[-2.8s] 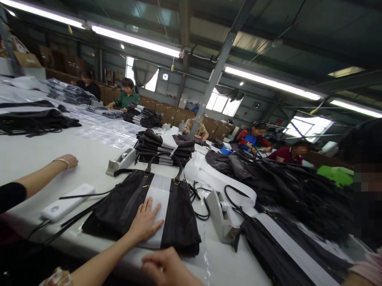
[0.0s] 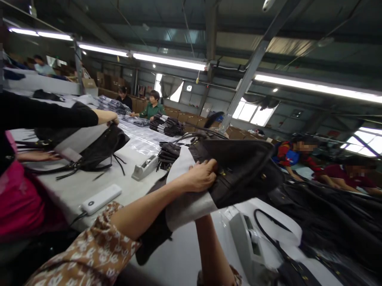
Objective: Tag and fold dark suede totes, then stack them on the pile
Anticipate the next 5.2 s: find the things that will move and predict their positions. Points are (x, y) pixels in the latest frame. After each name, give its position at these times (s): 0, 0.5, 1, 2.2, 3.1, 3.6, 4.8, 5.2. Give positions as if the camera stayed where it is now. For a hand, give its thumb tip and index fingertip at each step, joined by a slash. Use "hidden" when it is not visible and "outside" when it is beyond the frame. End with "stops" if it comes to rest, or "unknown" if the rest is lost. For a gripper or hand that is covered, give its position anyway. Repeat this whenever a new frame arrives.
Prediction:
dark suede tote with white paper band: (200, 184) (172, 236) (171, 239) (174, 227) stops
left hand: (213, 173)/(218, 172) (200, 247)/(203, 248) (197, 263)/(199, 253) (211, 215)/(206, 213) (219, 223)/(218, 219) (221, 233)/(223, 224) (220, 234)/(222, 228) (218, 237)/(219, 231)

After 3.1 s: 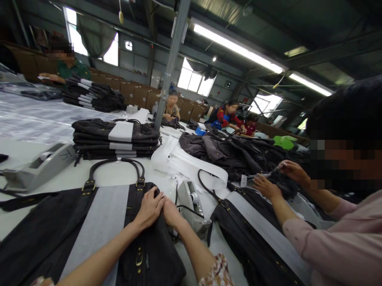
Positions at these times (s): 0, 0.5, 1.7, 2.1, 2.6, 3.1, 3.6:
left hand: (161, 197)/(162, 192) (164, 205)/(168, 194) (164, 206)/(166, 199) (163, 210)/(165, 202) stops
right hand: (161, 206)/(157, 202) (165, 190)/(164, 190) unknown

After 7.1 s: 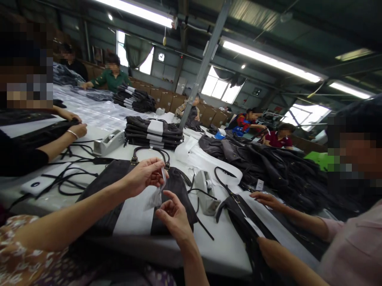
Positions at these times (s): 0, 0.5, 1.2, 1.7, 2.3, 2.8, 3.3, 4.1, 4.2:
white hang tag with loop: (158, 196) (148, 211) (140, 219) (147, 217) (141, 205) (139, 203) hidden hidden hidden
left hand: (165, 162)/(162, 167) (155, 163)/(152, 167) (133, 159)/(132, 162) (141, 156)/(140, 160) (146, 154)/(144, 159) (141, 152)/(139, 156) (149, 164)/(149, 168) (125, 170)/(126, 175) (123, 170)/(123, 175)
right hand: (157, 210)/(163, 194) (150, 202)/(158, 187) (143, 203)/(146, 198) (147, 199)/(143, 192) (150, 190)/(148, 188) (149, 190)/(150, 185) (158, 166)/(157, 159) (124, 174)/(122, 175) (123, 173)/(120, 175)

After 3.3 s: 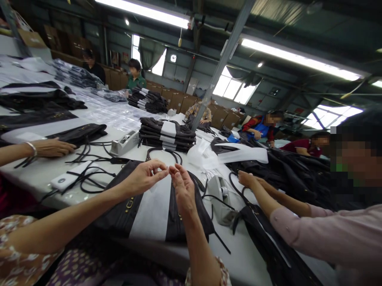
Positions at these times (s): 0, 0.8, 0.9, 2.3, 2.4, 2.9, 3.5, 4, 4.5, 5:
white hang tag with loop: hidden hidden hidden (165, 178) (163, 177) (155, 178) (153, 177) (149, 175) (146, 170) (144, 167)
left hand: (169, 171)/(168, 174) (143, 174)/(143, 179) (141, 173)/(141, 179) (150, 153)/(144, 155) (150, 160)/(146, 159) (147, 159)/(153, 159) (144, 160)/(148, 160) (142, 153)/(143, 154) (144, 150)/(145, 153) (141, 147)/(141, 152)
right hand: (177, 173)/(175, 165) (141, 178)/(140, 178) (140, 177)/(138, 178) (159, 159)/(158, 162) (157, 160)/(156, 164) (151, 158)/(149, 160) (149, 157)/(148, 161) (148, 155)/(148, 158) (144, 153)/(143, 156) (146, 154)/(144, 155)

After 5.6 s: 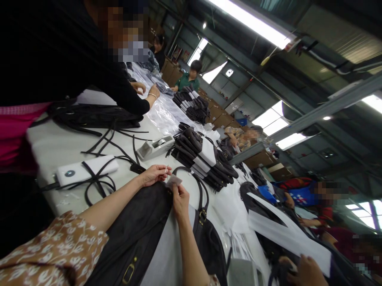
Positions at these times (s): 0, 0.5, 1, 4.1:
white hang tag with loop: (174, 183) (167, 182) (161, 177) hidden
left hand: (168, 171)/(171, 169) (170, 179)/(173, 174) (159, 170)/(161, 167) unknown
right hand: (173, 184)/(169, 180) (169, 180)/(167, 181) (187, 210)/(186, 203) (183, 253)/(184, 238)

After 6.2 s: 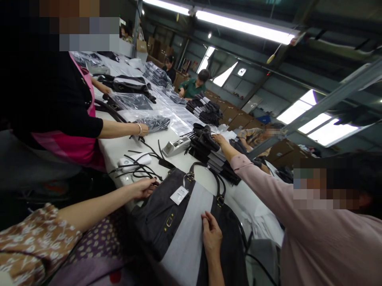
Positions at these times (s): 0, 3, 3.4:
left hand: (160, 178)/(159, 185) (171, 188)/(180, 185) unknown
right hand: (204, 217)/(206, 212) outside (220, 249)/(226, 237)

